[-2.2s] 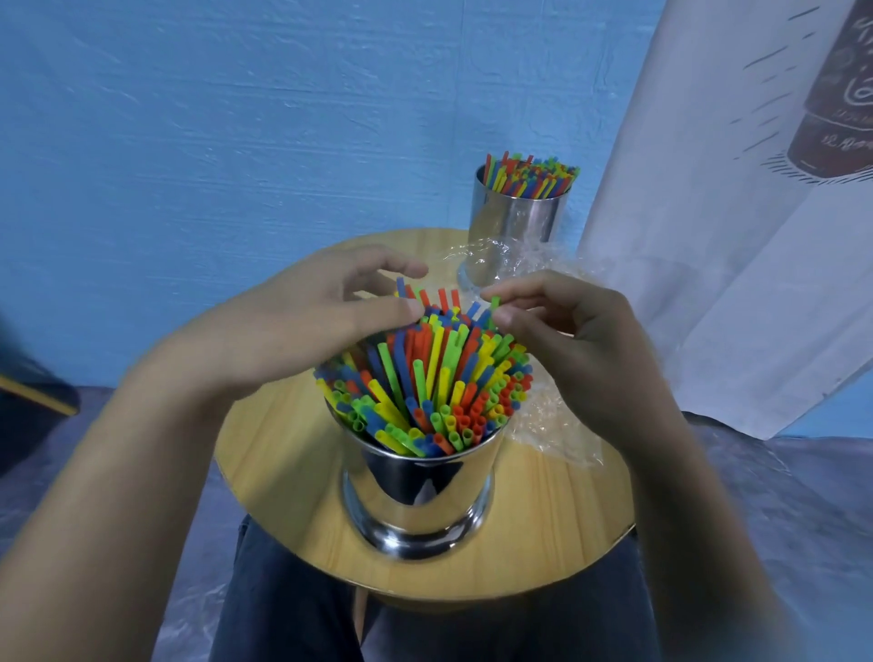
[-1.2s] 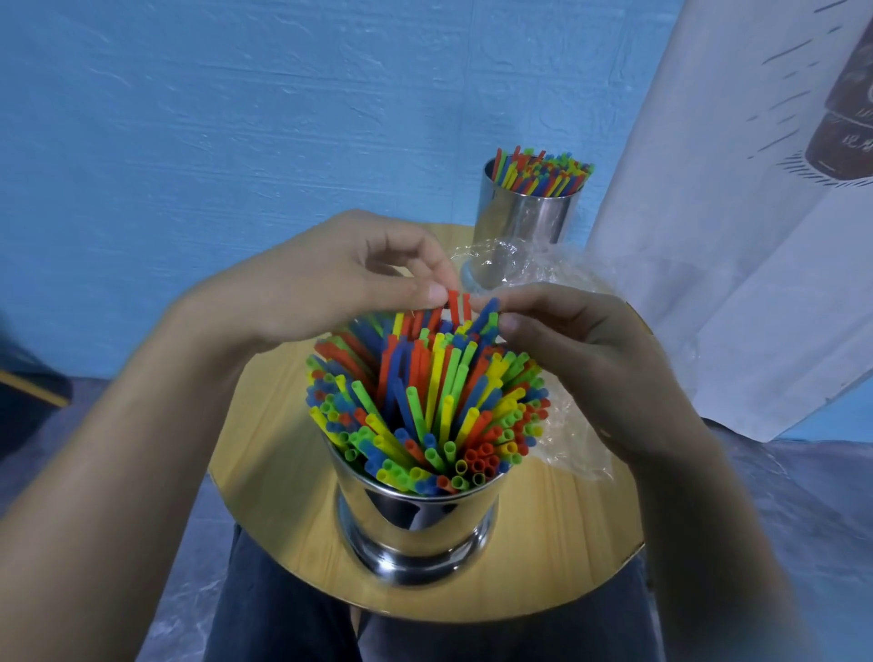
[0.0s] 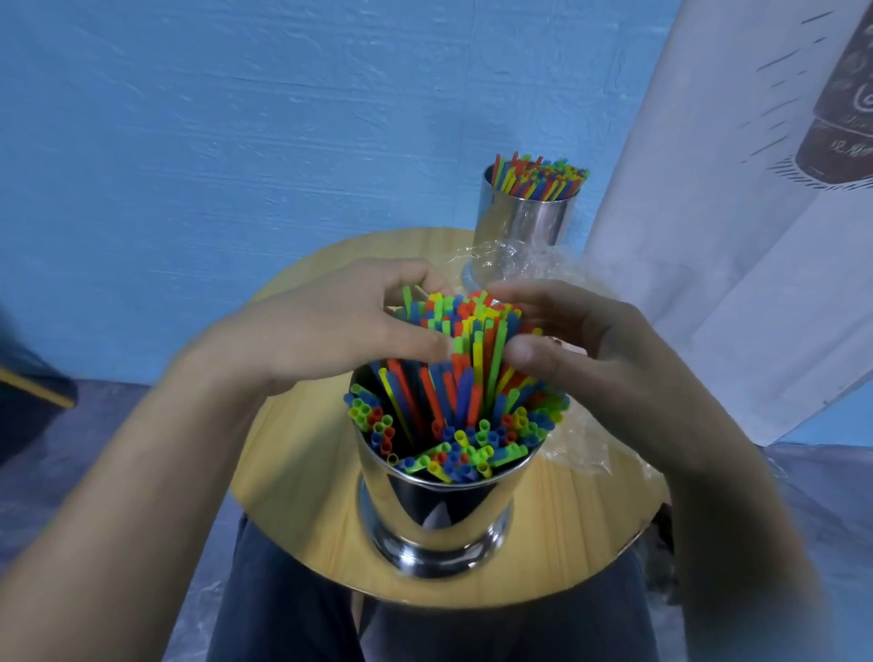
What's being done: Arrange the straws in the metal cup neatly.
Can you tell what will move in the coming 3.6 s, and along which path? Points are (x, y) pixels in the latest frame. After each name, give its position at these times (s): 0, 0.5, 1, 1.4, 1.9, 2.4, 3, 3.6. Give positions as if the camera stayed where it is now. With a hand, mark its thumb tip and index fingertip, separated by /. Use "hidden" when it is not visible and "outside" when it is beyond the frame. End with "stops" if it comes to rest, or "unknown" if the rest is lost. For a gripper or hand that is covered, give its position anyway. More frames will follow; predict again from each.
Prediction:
left hand: (452, 352)/(460, 319) (459, 331)/(474, 310) (492, 324)/(489, 310) (475, 319)/(468, 308) (452, 305)/(474, 290) (480, 304)/(487, 310) (497, 325)/(495, 328) (385, 108)/(391, 108)
right hand: (505, 341)/(485, 302) (520, 329)/(495, 315) (512, 330)/(496, 325) (518, 325)/(501, 319) (506, 326)/(480, 303) (511, 327)/(490, 330) (513, 329)/(492, 332) (514, 321)/(493, 293)

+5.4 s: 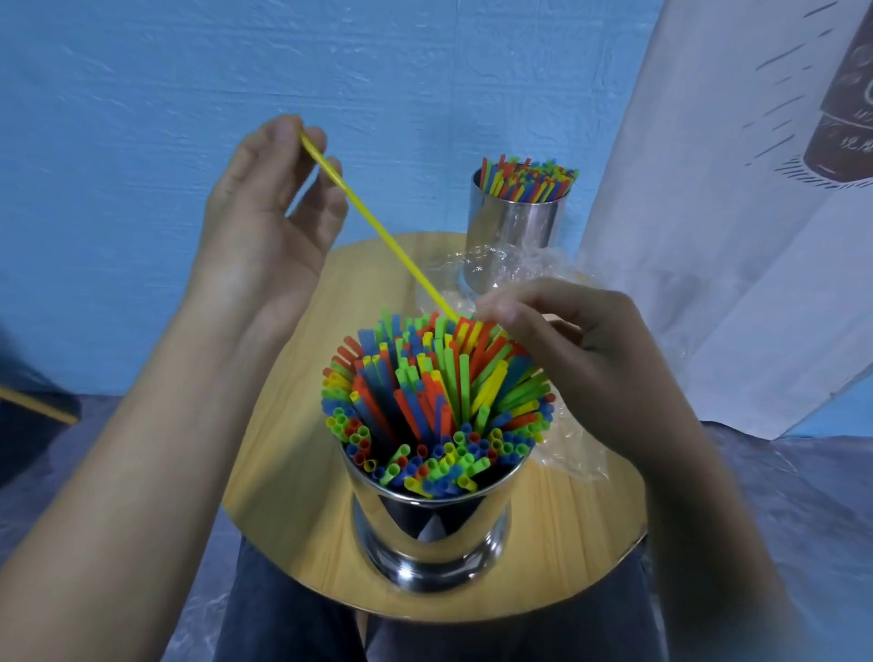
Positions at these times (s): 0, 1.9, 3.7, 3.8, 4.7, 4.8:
bundle of colorful straws: (438, 405) (441, 404) (438, 379) stops
yellow straw: (378, 227) (494, 339) hidden hidden hidden hidden
yellow straw: hidden hidden hidden hidden (431, 311) (423, 287)
left hand: (299, 134)/(298, 130) (402, 325)/(441, 306) (407, 372)/(446, 275) (418, 365)/(445, 272) (434, 302)/(431, 294) (422, 265)/(419, 255)
right hand: (502, 301)/(480, 319) (515, 284)/(521, 283) (504, 314)/(468, 320) (500, 311)/(465, 316) (511, 318)/(473, 316) (514, 311)/(479, 294)

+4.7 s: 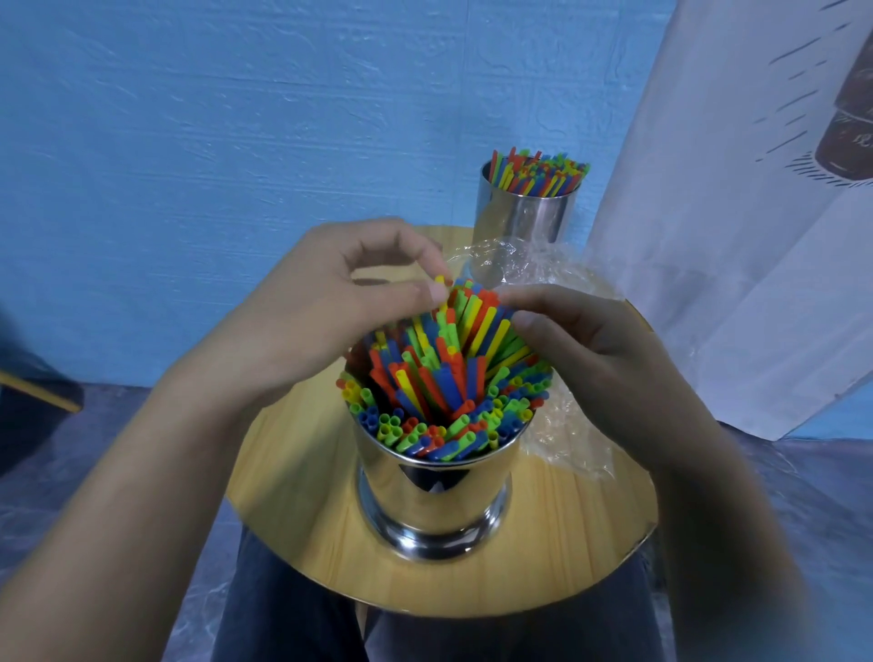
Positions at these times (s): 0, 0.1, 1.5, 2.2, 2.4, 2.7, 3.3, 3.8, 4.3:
yellow straw: (442, 303) (435, 279) (590, 297) hidden hidden hidden hidden hidden hidden
left hand: (445, 294)/(443, 286) (434, 256)/(431, 246) (439, 319)/(459, 311) (429, 313)/(443, 283) (397, 386)/(433, 279) (403, 397)/(441, 274) (406, 347)/(437, 309) (412, 312)/(429, 295) (400, 301)/(433, 284)
right hand: (523, 312)/(483, 309) (526, 305)/(491, 287) (629, 253)/(662, 225) (539, 310)/(517, 297) (525, 317)/(501, 300) (518, 334)/(491, 299) (521, 329)/(490, 317) (523, 323)/(487, 315) (548, 315)/(511, 305)

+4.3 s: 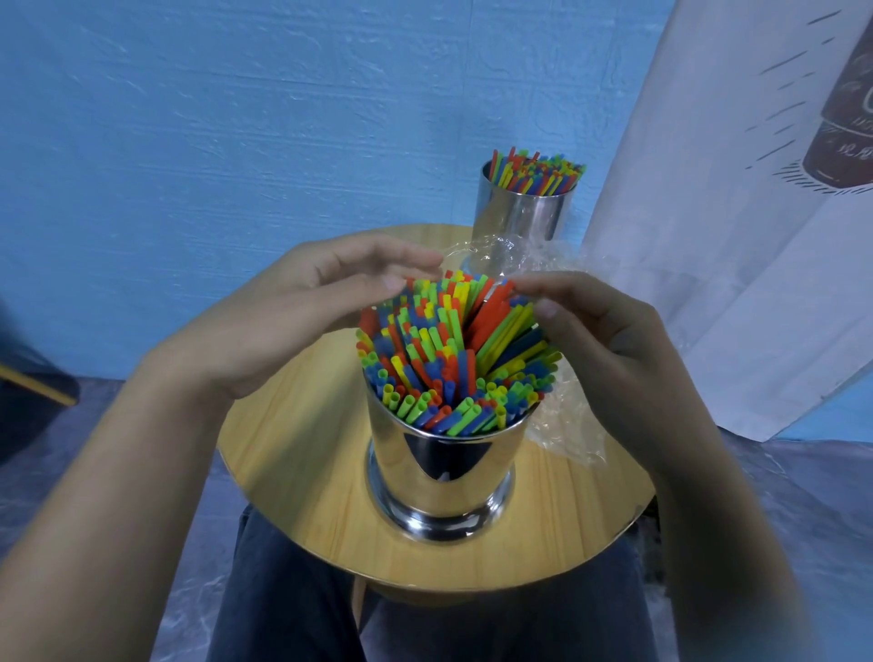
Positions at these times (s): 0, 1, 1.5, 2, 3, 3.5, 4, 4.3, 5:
shiny metal cup: (442, 472) (442, 472) (442, 472) (442, 472) (442, 472) (410, 418) (379, 388) (370, 369) (378, 343)
bundle of colorful straws: (457, 355) (453, 350) (451, 350) (437, 333) (417, 317) (416, 318) (380, 290) (372, 274) (375, 252)
left hand: (407, 284)/(437, 270) (436, 302)/(436, 295) unknown
right hand: (544, 301)/(510, 291) (542, 393)/(521, 324) (512, 403)/(498, 286) (432, 423)/(451, 265) (462, 310)/(473, 237) (425, 405)/(484, 261) (381, 383)/(452, 249) (366, 363)/(438, 242) (380, 337)/(443, 233)

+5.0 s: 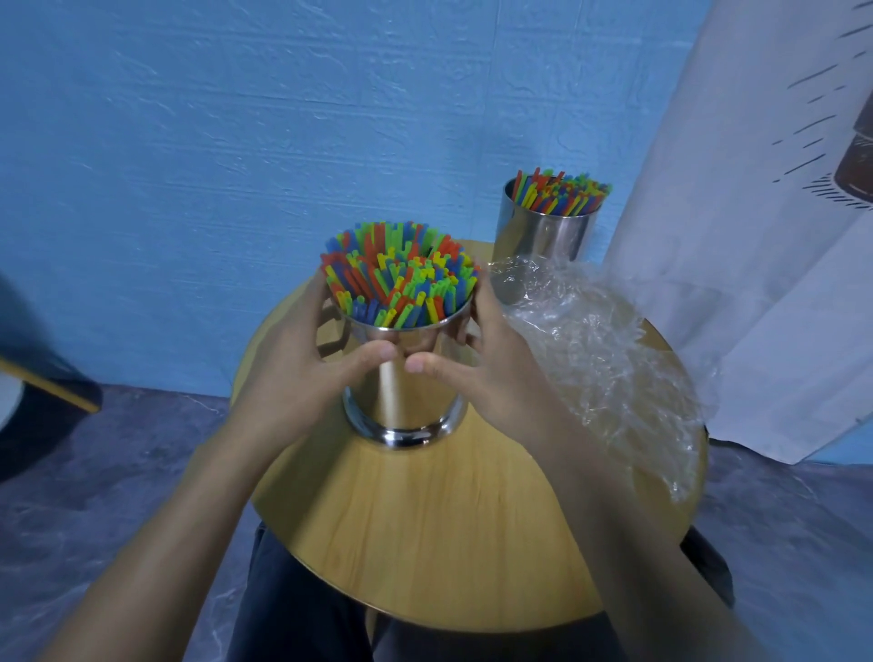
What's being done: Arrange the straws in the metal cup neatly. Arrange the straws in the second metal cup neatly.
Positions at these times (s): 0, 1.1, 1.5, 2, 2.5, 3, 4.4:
shiny metal cup: (402, 370) (391, 269) stops
shiny metal cup: (540, 248) (540, 248) (540, 248) (540, 248) (541, 253) (564, 182) (469, 457)
bundle of colorful straws: (400, 276) (384, 200) stops
bundle of colorful straws: (558, 194) (558, 194) (558, 194) (558, 194) (557, 190) (594, 96) (494, 373)
left hand: (394, 340)/(366, 265) (479, 348)/(472, 331) (495, 288)/(489, 268) (523, 270)/(499, 248) (541, 256)/(508, 225) (565, 184)/(513, 131) (437, 462)/(393, 360)
right hand: (403, 364)/(468, 256) (513, 357)/(514, 330) (548, 300)/(556, 299) (552, 286)/(582, 293) (560, 261)/(582, 238) (575, 195)/(603, 163) (506, 471)/(561, 355)

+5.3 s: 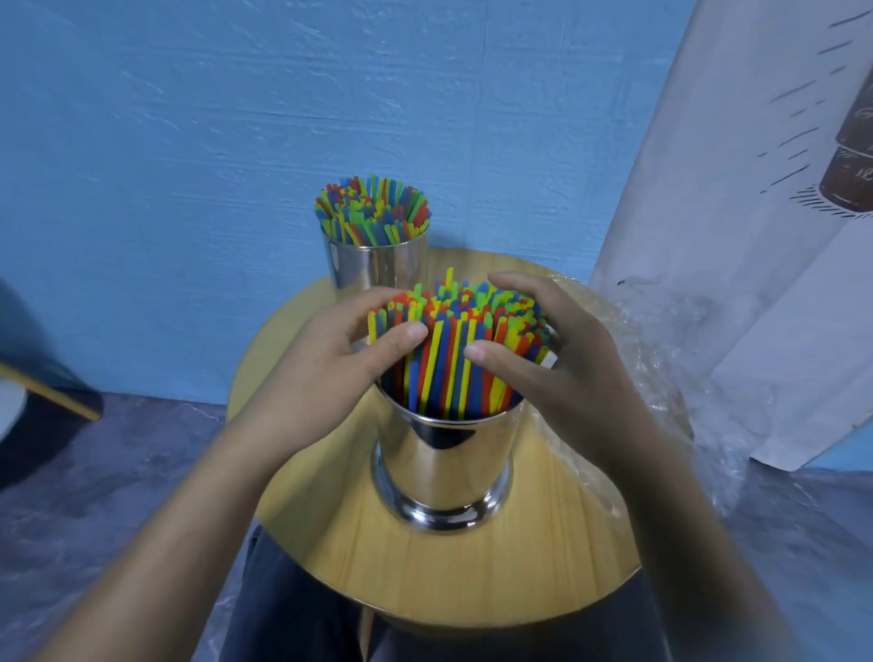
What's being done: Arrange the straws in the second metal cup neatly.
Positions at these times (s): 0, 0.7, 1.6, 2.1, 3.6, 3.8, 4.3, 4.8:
few red straws: hidden hidden (408, 345) (383, 243) (532, 309) (493, 332) (476, 358) (476, 374)
left hand: (420, 324)/(430, 305) (433, 312)/(433, 314) (428, 320)/(423, 315) (334, 133)/(355, 131) (422, 307)/(431, 298) (438, 328)/(438, 316) (443, 372)/(459, 349) (453, 354)/(459, 333)
right hand: (475, 345)/(486, 283) (478, 317)/(471, 294) (481, 319)/(467, 303) (465, 321)/(458, 293) (592, 252)/(574, 266) (511, 293)/(522, 282) (501, 313)/(491, 313) (500, 315)/(493, 323)

